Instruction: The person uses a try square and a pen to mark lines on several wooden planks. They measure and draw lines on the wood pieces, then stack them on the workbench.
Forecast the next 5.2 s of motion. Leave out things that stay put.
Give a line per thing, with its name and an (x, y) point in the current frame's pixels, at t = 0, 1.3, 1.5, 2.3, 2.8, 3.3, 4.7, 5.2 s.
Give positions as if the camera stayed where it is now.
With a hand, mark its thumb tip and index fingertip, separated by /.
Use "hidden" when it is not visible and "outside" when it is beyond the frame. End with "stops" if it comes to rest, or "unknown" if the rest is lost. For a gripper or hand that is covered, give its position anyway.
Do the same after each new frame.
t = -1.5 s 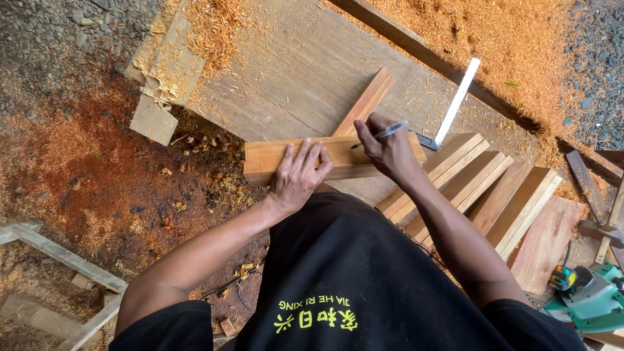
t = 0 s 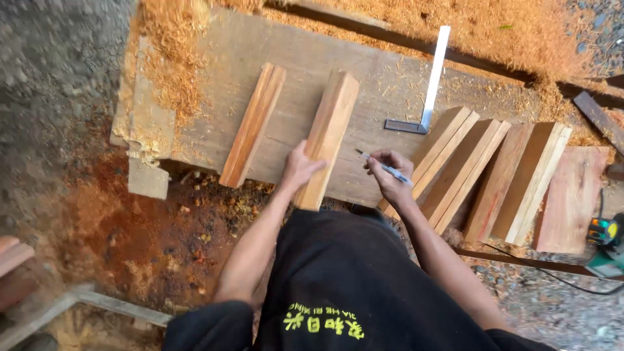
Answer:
blue and white pen: (388, 170) (392, 130) (393, 134) (384, 119) (351, 151) (348, 139) (405, 146) (373, 134)
orange-red wooden planks: (327, 138) (321, 124) (295, 111) (344, 133) (342, 129) (336, 118) (322, 144) (331, 157)
left hand: (328, 159)/(317, 145) (327, 164)/(316, 135) (290, 143)/(294, 134) (335, 175)/(329, 137) (334, 163)/(323, 134) (340, 170)/(313, 138) (308, 167)/(314, 145) (312, 166)/(322, 152)
right hand: (368, 154)/(372, 151) (356, 142)/(356, 129) (377, 154)/(392, 157) (353, 130)/(364, 117) (334, 148)/(335, 152) (329, 142)/(332, 150) (369, 135)/(378, 149) (351, 126)/(360, 141)

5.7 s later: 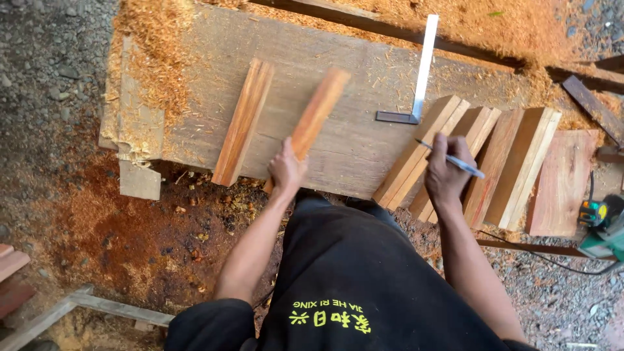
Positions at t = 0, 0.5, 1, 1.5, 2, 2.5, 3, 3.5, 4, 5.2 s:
blue and white pen: (454, 161) (494, 209) (500, 212) (484, 203) (498, 211) (454, 166) (433, 161) (503, 181) (509, 224) (499, 216)
orange-red wooden planks: (312, 122) (284, 126) stops
orange-brown wooden plank pair: (421, 151) (421, 151) (423, 156) (447, 175) (432, 150) (400, 174) (392, 171) (330, 135) (313, 142) (313, 142)
light orange wooden plank pair: (468, 141) (468, 141) (468, 141) (468, 141) (468, 141) (468, 141) (468, 141) (468, 141) (468, 141) (462, 188)
left hand: (306, 157)/(292, 140) (313, 149)/(283, 129) (422, 182)/(410, 165) (439, 211)/(431, 186) (409, 198)/(398, 167) (387, 177)/(396, 167) (377, 176)/(390, 164) (326, 172)/(314, 154) (369, 164)/(350, 151) (447, 215)/(442, 200)
right hand: (439, 132)/(434, 150) (492, 192)/(475, 204) (481, 194)/(482, 193) (465, 189)/(467, 187) (474, 188)/(476, 188) (426, 155)/(432, 169) (411, 153)/(420, 165) (485, 158)/(480, 173) (501, 202)/(488, 213) (480, 202)/(482, 202)

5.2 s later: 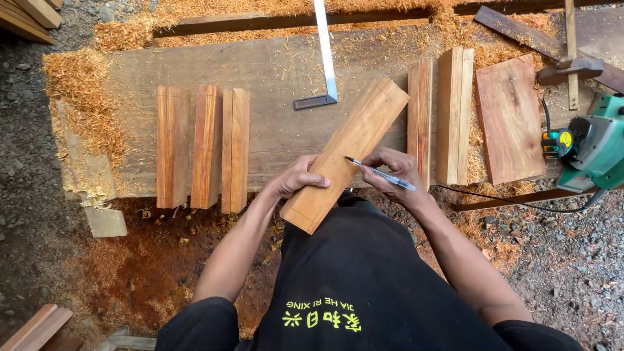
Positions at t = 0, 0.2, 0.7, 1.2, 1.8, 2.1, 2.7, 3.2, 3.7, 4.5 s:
blue and white pen: (384, 175) (383, 172) (389, 156) (364, 144) (416, 138) (433, 165) (414, 156) (412, 167) (435, 181) (394, 180)
light orange wooden plank pair: (344, 156) (340, 154) (329, 156) (327, 163) (308, 147) (271, 138) stops
pinkish tan wooden plank pair: (420, 122) (420, 122) (420, 122) (420, 122) (420, 122) (420, 122) (421, 112) (397, 129) (398, 129) (349, 162)
left hand: (335, 186)/(337, 173) (332, 188)/(336, 172) (306, 178)/(316, 150) (310, 181)/(320, 155) (299, 181)/(291, 156) (282, 169)/(267, 159) (371, 161)/(369, 151) (398, 159)/(384, 148) (423, 153)/(389, 142) (337, 180)/(343, 163)
right hand: (361, 165)/(364, 165) (360, 162)/(363, 162) (359, 147)/(364, 153) (340, 139)/(348, 153) (389, 117)/(387, 131) (416, 144)/(412, 157) (405, 166)/(428, 161) (384, 178)/(405, 169) (419, 179)/(418, 180) (368, 172)/(372, 168)

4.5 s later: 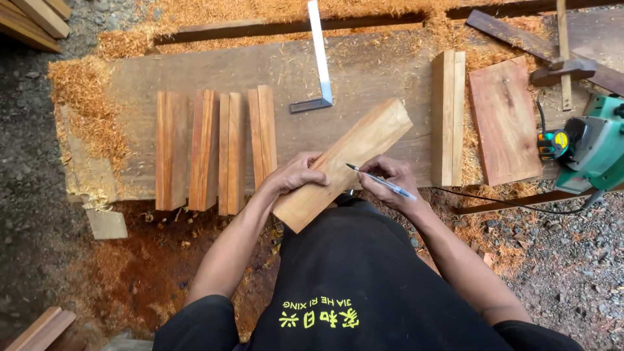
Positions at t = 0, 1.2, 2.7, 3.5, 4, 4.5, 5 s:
blue and white pen: (384, 182) (376, 138) (408, 143) (418, 130) (424, 123) (431, 157) (430, 168)
metal try square: (322, 66) (322, 66) (322, 66) (325, 66) (390, 68) stops
pinkish tan wooden plank pair: (342, 165) (326, 167) (292, 140) (292, 139) (295, 131) (299, 136) (299, 136)
pale yellowish wooden plank pair: (448, 118) (448, 118) (448, 118) (448, 118) (451, 107) (424, 124) (419, 133)
left hand: (329, 182)/(335, 166) (320, 174)/(326, 160) (304, 177)/(283, 162) (304, 174)/(283, 163) (310, 165)/(289, 151) (403, 157)/(396, 142) (419, 160)/(406, 134)
right hand: (359, 175)/(363, 170) (345, 137)/(357, 149) (404, 141)/(397, 134) (332, 114)/(323, 101) (411, 132)/(433, 115) (410, 162)/(429, 163) (420, 183)/(424, 172)

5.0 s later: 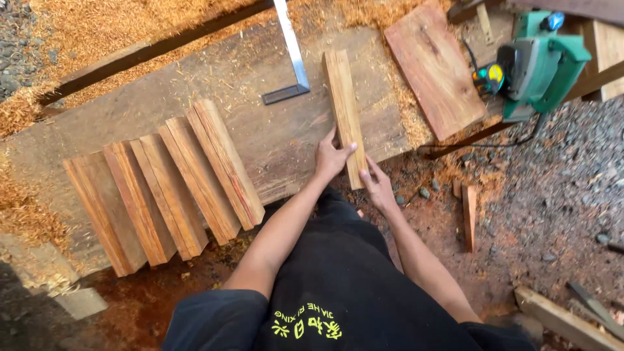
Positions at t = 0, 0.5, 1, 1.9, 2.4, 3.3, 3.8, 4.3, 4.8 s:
blue and white pen: (368, 149) (372, 158) (376, 166) (371, 166) (378, 174) (384, 176) (357, 182) (368, 182) (325, 136)
pale yellowish wooden plank pair: (345, 118) (347, 119) (345, 117) (346, 115) (350, 112) (327, 158) (306, 173) (301, 171) (284, 177)
left hand: (353, 146)/(333, 122) (353, 146)/(334, 123) (351, 143)/(334, 121) (354, 143)/(337, 120) (359, 141)/(336, 120) (324, 176)/(327, 135) (305, 188)/(311, 153) (303, 187)/(302, 158) (289, 172)/(289, 167)
right hand: (360, 171)/(364, 155) (361, 170)/(366, 152) (367, 172)/(367, 167) (361, 176)/(365, 160) (378, 168)/(371, 161) (359, 168)/(363, 159) (333, 173)/(338, 170) (335, 174)/(341, 169) (301, 130)/(316, 141)

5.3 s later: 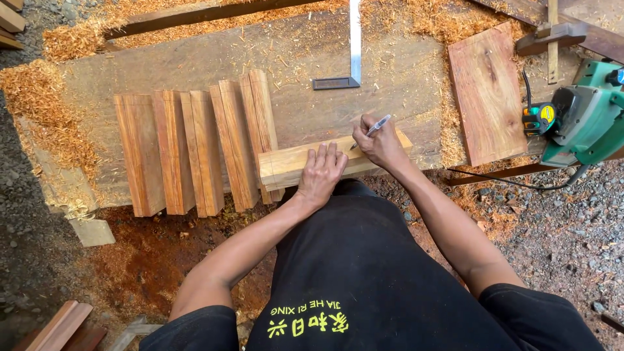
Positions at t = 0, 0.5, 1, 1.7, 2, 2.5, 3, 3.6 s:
blue and white pen: (374, 129) (473, 132) (406, 143) (364, 147) (297, 153) (285, 151) (284, 151) (294, 193)
reddish wooden plank pair: (139, 154) (139, 154) (139, 154) (139, 154) (139, 154) (143, 152) (190, 153) (189, 158)
orange-red wooden planks: (174, 152) (174, 152) (174, 152) (174, 152) (174, 152) (174, 152) (211, 152) (210, 152)
orange-brown wooden plank pair: (202, 153) (202, 153) (202, 153) (202, 153) (202, 153) (202, 153) (228, 151) (227, 150)
pinkish tan wooden plank pair: (261, 129) (261, 129) (261, 129) (261, 129) (261, 129) (264, 137) (262, 138) (261, 142)
pale yellowish wooden plank pair: (334, 159) (366, 126) (392, 94) (352, 129) (287, 140) (275, 141) stops
left hand: (335, 156)/(338, 153) (367, 146)/(358, 126) (400, 124)/(371, 110) (234, 203)/(216, 202) (156, 189)/(130, 194) (133, 163)/(133, 163) (181, 159)/(178, 159) (252, 189)/(221, 155)
right hand: (350, 128)/(363, 140) (463, 111)/(445, 125) (386, 146)/(396, 139) (339, 157)/(360, 140) (282, 163)/(294, 146) (263, 160)/(279, 157) (269, 157)/(281, 156) (277, 201)/(291, 178)

